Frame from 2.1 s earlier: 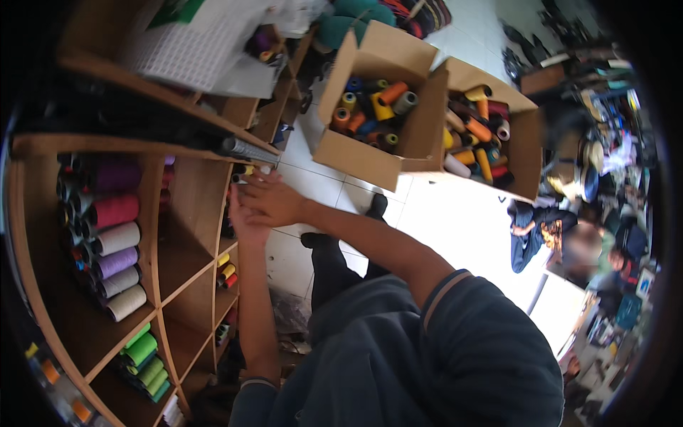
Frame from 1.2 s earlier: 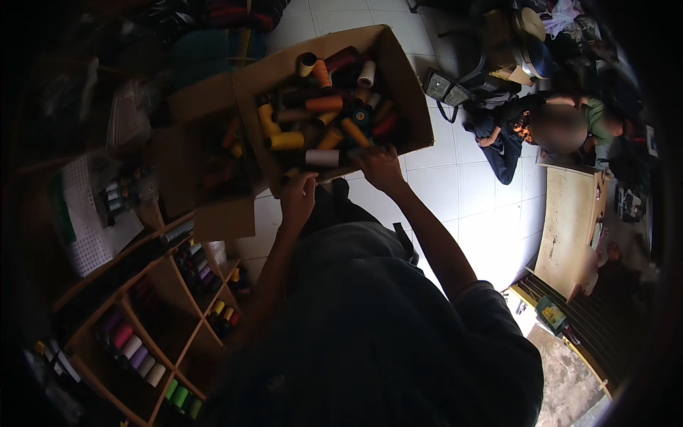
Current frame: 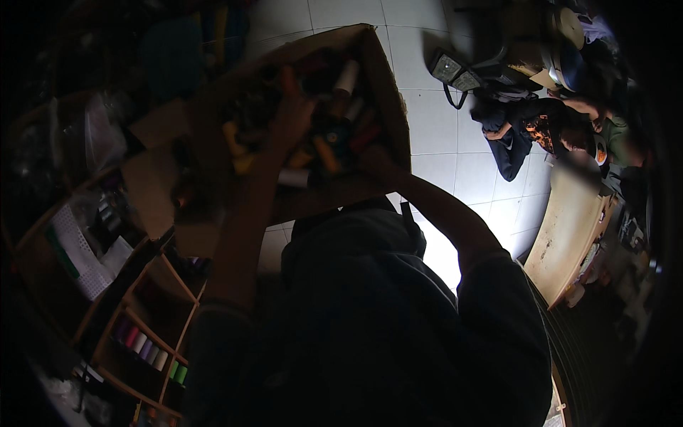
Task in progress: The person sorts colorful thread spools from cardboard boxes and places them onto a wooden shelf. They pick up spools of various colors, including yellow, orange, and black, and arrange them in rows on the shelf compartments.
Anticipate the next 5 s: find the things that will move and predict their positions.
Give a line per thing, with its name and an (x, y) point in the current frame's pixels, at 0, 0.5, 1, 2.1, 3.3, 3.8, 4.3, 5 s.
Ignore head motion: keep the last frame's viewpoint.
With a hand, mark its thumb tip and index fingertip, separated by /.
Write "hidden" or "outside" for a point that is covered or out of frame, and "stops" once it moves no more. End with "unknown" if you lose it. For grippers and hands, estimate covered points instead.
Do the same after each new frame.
maroon thread spools: hidden hidden hidden (290, 180) (294, 183) (294, 177) (277, 160) (290, 196)
left hand: (309, 110)/(315, 101) (315, 98)/(313, 93) (309, 126)/(301, 105) (268, 173)/(292, 161) (263, 185)/(298, 163) (259, 182)/(294, 156) (237, 167)/(272, 134) (257, 203)/(289, 173)
right hand: (360, 163)/(358, 156) (362, 153)/(353, 144) (356, 115)/(356, 101) (331, 77)/(328, 53) (345, 101)/(335, 95) (353, 91)/(345, 85) (346, 93)/(337, 86) (349, 86)/(337, 79)

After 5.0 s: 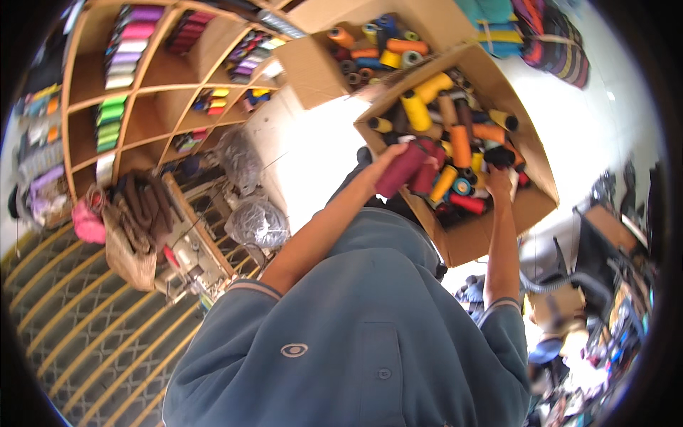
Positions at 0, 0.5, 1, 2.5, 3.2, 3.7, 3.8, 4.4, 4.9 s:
maroon thread spools: (409, 168) (396, 167) (424, 157) stops
large yellow thread spool: (416, 111) (416, 111) (416, 111) (406, 119) (398, 140) (370, 149) (364, 154) (335, 169) (367, 164)
medium yellow thread spool: (432, 88) (432, 88) (432, 88) (431, 90) (440, 123) (391, 124) (385, 128) (354, 140) (391, 138)
slim yellow thread spool: (380, 125) (380, 125) (380, 125) hidden hidden hidden hidden (395, 118) (486, 172)
left hand: (400, 140)/(431, 160) (388, 140)/(418, 155) (442, 144)/(437, 151) (408, 126)/(388, 107) (384, 106)/(397, 114) (346, 114)/(368, 125) (339, 119)/(361, 130) (307, 139)/(329, 147) (344, 127)/(365, 140)
right hand: (486, 173)/(488, 160) (489, 178)/(493, 164) (483, 182)/(492, 164) (431, 107)/(426, 88) (454, 107)/(440, 105) (413, 111)/(407, 105) (404, 122)/(404, 113) (395, 124)/(406, 111) (479, 165)/(482, 148)

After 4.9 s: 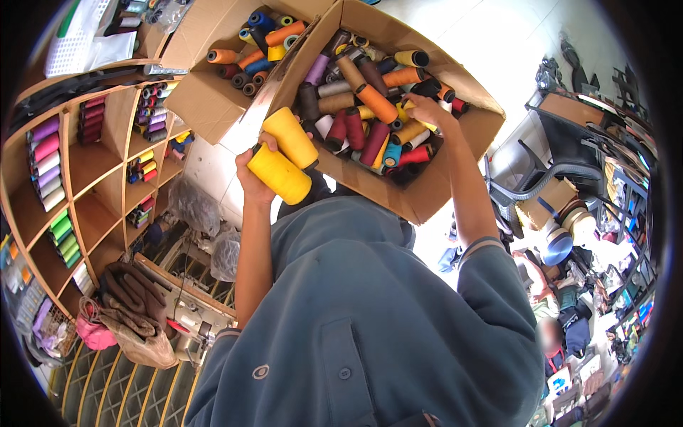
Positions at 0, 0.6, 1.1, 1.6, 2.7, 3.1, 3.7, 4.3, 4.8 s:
large yellow thread spool: (280, 175) (286, 174) (259, 188) (231, 206) (161, 249) (139, 232) (111, 171) (115, 166) (113, 166)
medium yellow thread spool: (291, 138) (296, 137) (267, 154) (233, 178) (148, 231) (129, 213) (103, 161) stops
slim yellow thread spool: (418, 115) (407, 107) (411, 106) (424, 110) (170, 141) (136, 168) (109, 138) (99, 147) (92, 153)
left hand: (244, 150)/(271, 151) (258, 148)/(285, 147) (236, 157)/(262, 156) (212, 176)/(234, 175) (151, 240)/(160, 231) (132, 229)/(141, 216) (103, 175)/(108, 163) (106, 166)/(112, 156) unknown
right hand: (408, 112)/(406, 93) (412, 119)/(408, 103) (416, 114)/(416, 102) (432, 114)/(443, 104) (170, 112)/(175, 102) (135, 155)/(138, 146) (107, 121)/(113, 126) (92, 140)/(87, 132) (96, 136)/(93, 126)

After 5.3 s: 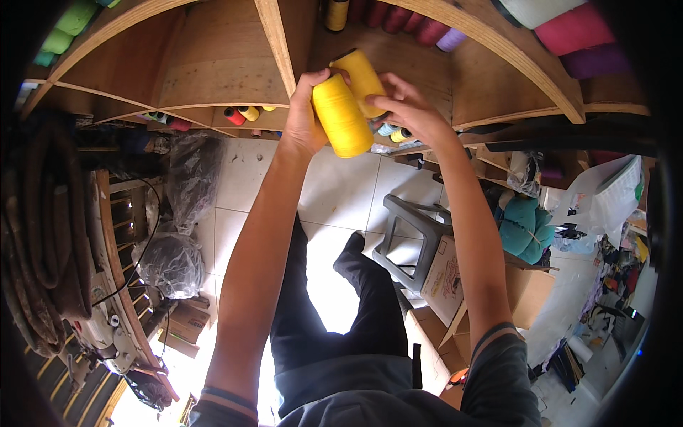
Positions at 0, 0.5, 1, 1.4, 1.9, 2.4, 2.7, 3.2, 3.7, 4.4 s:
large yellow thread spool: (341, 115) (329, 136) (311, 129) (340, 117) (374, 76) (365, 36) (367, 35) (382, 24) (387, 31) (387, 31)
medium yellow thread spool: (361, 81) (378, 27) (361, 20) (355, 23) stops
left hand: (324, 69)/(348, 80) (328, 98)/(350, 110) (317, 96)/(342, 106) (316, 73)/(347, 91) (358, 59)/(358, 61) (352, 88)/(353, 85) (353, 90)/(355, 86) (366, 123)/(369, 112) (451, 247)/(450, 256) (418, 224)/(445, 207)
right hand: (369, 97)/(368, 83) (370, 25)/(388, 19) (353, 22)/(372, 13) (354, 79)/(361, 66) (366, 76)/(379, 58) (357, 36)/(380, 14) (360, 35)/(388, 21) (380, 23)/(402, 12) (387, 107)/(398, 85) (410, 225)/(412, 208)

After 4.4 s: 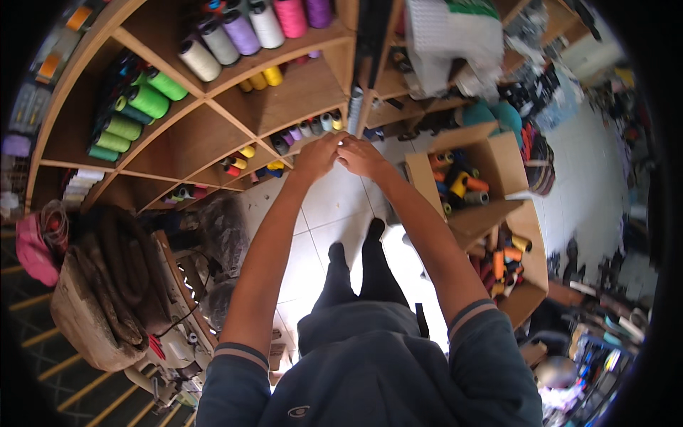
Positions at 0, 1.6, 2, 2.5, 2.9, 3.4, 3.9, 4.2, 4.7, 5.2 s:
large bright yellow thread spool: hidden (491, 267) (496, 264) (506, 269) (505, 271) (476, 255) (476, 258) (475, 259) (475, 260) (478, 264)
left hand: (336, 154)/(344, 135) (482, 266)/(485, 258) (469, 290)/(483, 278) (478, 281)/(484, 273) (511, 279)/(507, 264) (485, 260)/(481, 245) (484, 265)/(480, 249) (483, 265)/(479, 250) (483, 266)/(478, 251) (487, 264)/(484, 252)
right hand: (342, 160)/(337, 151) (490, 275)/(493, 268) (492, 275)/(498, 265) (508, 273)/(512, 269) (515, 277)/(506, 271) (479, 276)/(480, 265) (479, 267)/(481, 259) (495, 260)/(500, 252) (503, 248)/(510, 239) (502, 255)/(497, 252)

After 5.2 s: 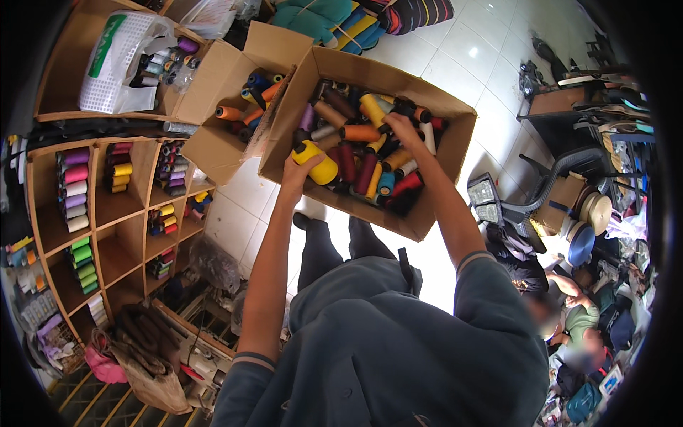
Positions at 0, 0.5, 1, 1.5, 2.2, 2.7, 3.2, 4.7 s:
large bright yellow thread spool: (316, 163) (333, 169) (260, 189) (220, 194) (205, 181) (202, 177) (190, 188) (153, 200)
slim pale yellow thread spool: (374, 111) (334, 142) (227, 176) (177, 192) (164, 170) (162, 161) (148, 183) (125, 210)
golden yellow thread spool: hidden hidden (271, 104) (271, 104) (279, 96) (293, 106) (293, 109) (136, 154)
left hand: (323, 156)/(318, 145) (336, 162)/(337, 148) (255, 181)/(251, 158) (215, 189)/(213, 169) (204, 175)/(199, 160) (201, 171)/(196, 158) (189, 182)/(186, 172) (149, 194)/(148, 188)
right hand: (383, 119)/(382, 119) (350, 155)/(343, 148) (295, 150)/(289, 146) (265, 103)/(262, 102) (271, 119)/(272, 110) (284, 100)/(284, 91) (288, 96)/(282, 89) (132, 156)/(125, 147)

